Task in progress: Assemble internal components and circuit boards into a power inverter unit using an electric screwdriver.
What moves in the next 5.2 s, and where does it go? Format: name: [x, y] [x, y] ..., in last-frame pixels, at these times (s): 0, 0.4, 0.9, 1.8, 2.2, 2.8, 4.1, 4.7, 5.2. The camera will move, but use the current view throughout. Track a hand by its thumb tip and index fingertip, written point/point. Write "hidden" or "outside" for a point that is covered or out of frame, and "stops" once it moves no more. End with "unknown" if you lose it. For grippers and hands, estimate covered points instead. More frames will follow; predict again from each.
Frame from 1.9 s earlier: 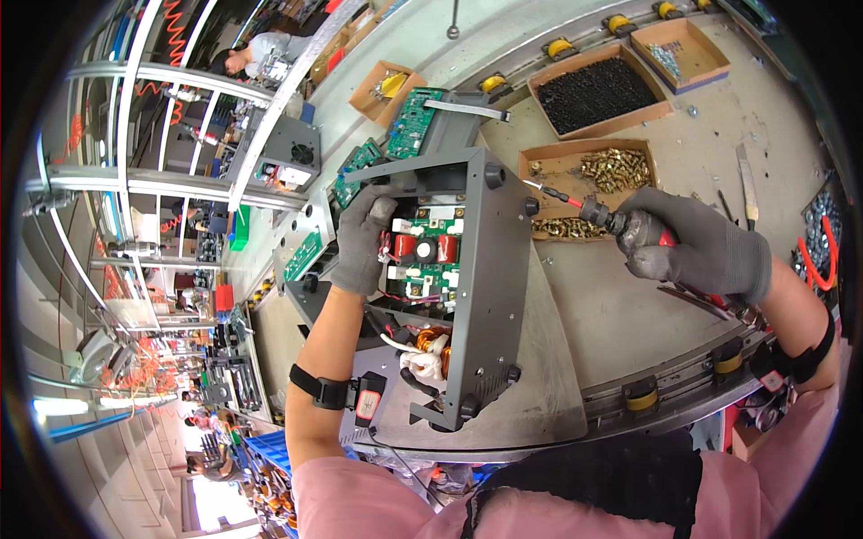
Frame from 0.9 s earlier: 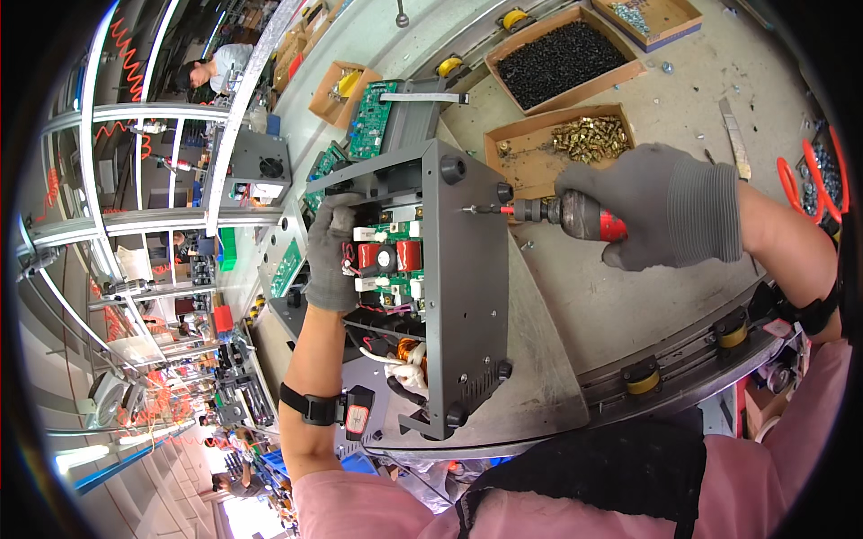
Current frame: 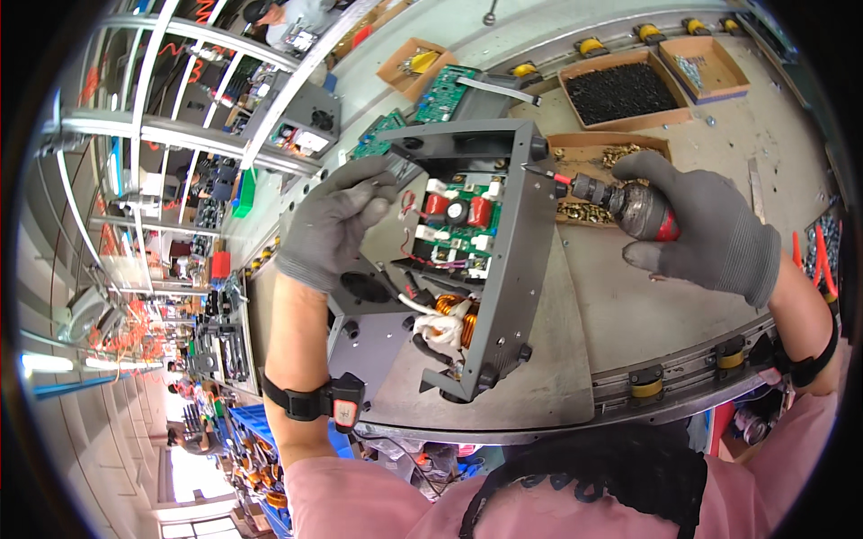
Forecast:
red power screwdriver: [639, 210] [599, 261] [605, 271] [641, 312] [621, 308] [621, 290] hidden hidden hidden
gray inverter chassis with copper coil: [475, 256] [475, 256] [475, 256] [476, 251] [474, 250] [475, 247] [660, 187] [660, 187] [767, 168]
left hand: [365, 188]/[376, 165] [413, 203]/[440, 193] [435, 230]/[457, 198] [395, 205]/[405, 220] [404, 209]/[417, 237] [416, 219]/[421, 214] [593, 404]/[623, 389] [353, 322]/[341, 306] [553, 439]/[535, 378]
right hand: [648, 248]/[628, 169] [603, 309]/[591, 221] [599, 322]/[601, 229] [648, 389]/[641, 290] [641, 348]/[626, 290] [644, 324]/[610, 248] [757, 272]/[766, 211] [811, 225]/[809, 214] [801, 255]/[804, 233]

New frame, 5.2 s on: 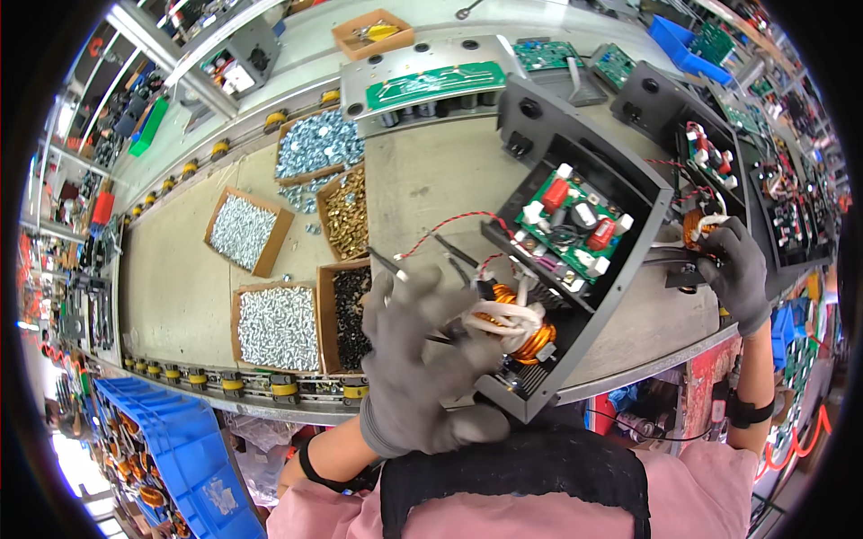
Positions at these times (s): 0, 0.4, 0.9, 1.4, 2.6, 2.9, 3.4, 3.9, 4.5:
gray inverter chassis with copper coil: [701, 182] [712, 181] [721, 213] [668, 186] [684, 255] stops
gray inverter chassis with copper coil: [560, 256] [560, 256] [484, 212] [437, 204] [434, 248] [492, 305] [472, 322] [411, 314] [413, 339]
left hand: [505, 400]/[476, 334] [429, 361]/[398, 341] [393, 325]/[373, 316] [336, 271]/[319, 235] [357, 329]/[344, 327] [376, 425]/[372, 425] [328, 330]/[320, 331] [297, 325]/[269, 305] [307, 324]/[265, 295]
right hand: [710, 265]/[718, 246] [712, 274]/[711, 250] [647, 306]/[659, 264] [620, 165]/[626, 140] [634, 274]/[645, 248] [652, 289]/[667, 253] [586, 234]/[550, 201] [617, 316]/[539, 255] [345, 274]/[336, 257]

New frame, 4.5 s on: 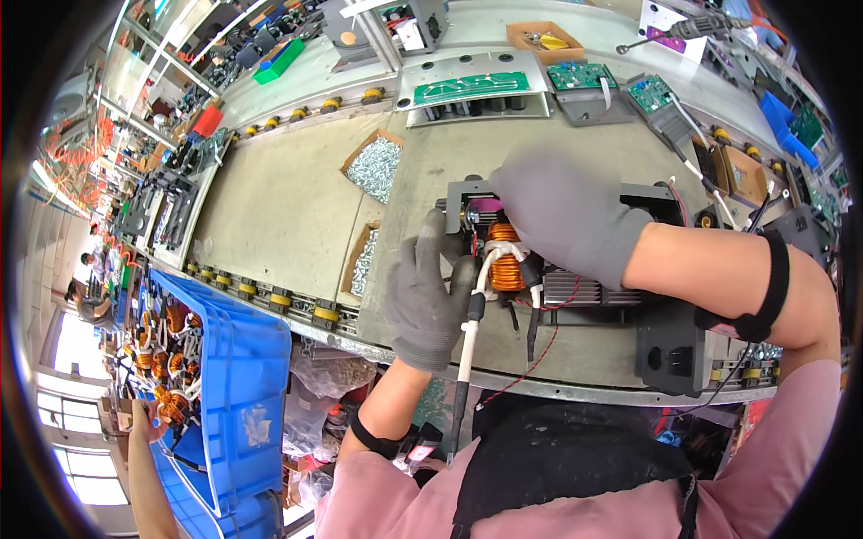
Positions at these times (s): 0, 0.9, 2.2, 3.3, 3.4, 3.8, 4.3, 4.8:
gray inverter chassis with copper coil: [782, 229] [782, 229] hidden [755, 283] [758, 286] [746, 265] [741, 218] [741, 218]
gray inverter chassis with copper coil: [580, 286] [576, 276] [603, 273] [466, 253] [466, 254] [510, 246] [616, 224] [616, 224]
left hand: [464, 258]/[438, 214] [504, 249]/[507, 227] [516, 266]/[508, 238] [353, 189]/[360, 189] [349, 188]/[360, 191] [373, 171]/[398, 184] [440, 103]/[394, 31] [632, 103]/[617, 100]
right hand: [525, 219]/[519, 203] [539, 306]/[522, 292] [630, 211]/[599, 144] [811, 295]/[807, 288] [812, 311]/[808, 303] [771, 368]/[783, 359] [786, 324]/[807, 292] [645, 129]/[642, 119]

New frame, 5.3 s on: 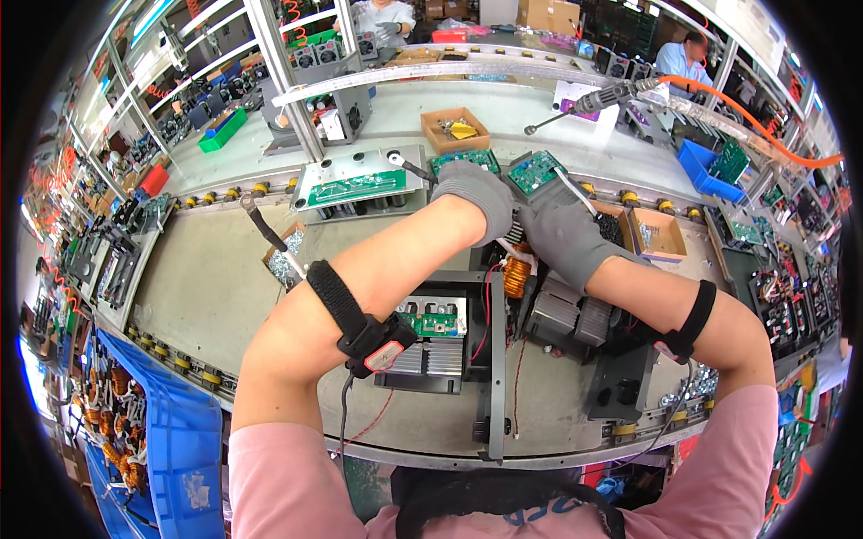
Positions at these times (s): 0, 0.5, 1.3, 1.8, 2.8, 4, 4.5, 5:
gray inverter chassis with copper coil: [577, 310] [577, 310] [577, 310] [577, 310] [640, 307] [650, 307] [639, 300] [628, 299]
left hand: [503, 220]/[485, 205] [473, 228]/[464, 215] [521, 179]/[541, 148] [540, 254]/[540, 243] [596, 284]/[570, 252] [548, 261]/[562, 238] [533, 261]/[547, 242] [531, 257]/[542, 238]
right hand: [539, 231]/[539, 224] [536, 234]/[536, 227] [550, 320]/[520, 311] [571, 326]/[568, 316] [674, 289]/[687, 239] [567, 334]/[556, 321] [546, 329]/[537, 313] [556, 353]/[554, 343]

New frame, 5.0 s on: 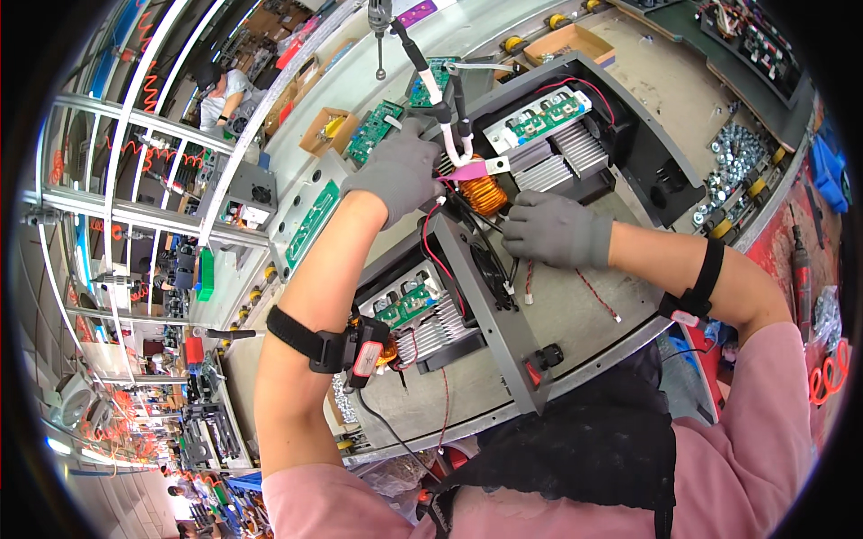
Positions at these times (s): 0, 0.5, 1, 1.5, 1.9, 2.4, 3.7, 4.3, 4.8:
red power screwdriver: [802, 280] [802, 280] [802, 280] [802, 280] [802, 280] [802, 280] [802, 310] [649, 86] [518, 149]
left hand: [431, 190]/[430, 164] [438, 172]/[442, 125] [291, 374]/[281, 360] [338, 317]/[336, 311] [350, 316]/[346, 318] [310, 324]/[318, 324] [453, 321]/[427, 295] [409, 321]/[403, 307] [415, 314]/[406, 299]
right hand: [528, 252]/[519, 245] [583, 280]/[548, 250] [598, 267]/[579, 235] [626, 251]/[615, 225] [631, 239]/[621, 217] [755, 302]/[775, 284] [774, 329]/[803, 308] [504, 149]/[447, 71] [337, 328]/[322, 270]

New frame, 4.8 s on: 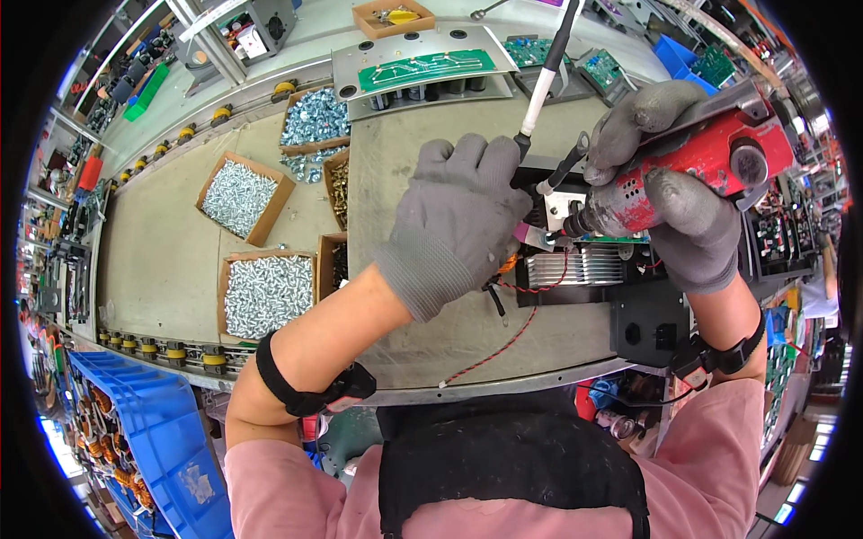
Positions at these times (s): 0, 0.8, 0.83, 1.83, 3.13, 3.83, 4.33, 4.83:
red power screwdriver: [681, 168] [701, 148] [701, 147] [770, 118] [797, 217] [779, 154] [747, 115] [731, 103]
left hand: [510, 233]/[514, 209] [531, 191]/[523, 146] [532, 192]/[524, 146] [503, 109]/[510, 80] [659, 172]/[672, 152] [654, 167]/[649, 153] [646, 156]/[642, 141] [647, 152]/[643, 128]
right hand: [672, 195]/[638, 106] [663, 172]/[637, 90] [665, 165]/[638, 87] [743, 110]/[723, 62] [786, 199]/[793, 175] [757, 135]/[765, 118] [728, 98]/[732, 83] [712, 83]/[716, 83]

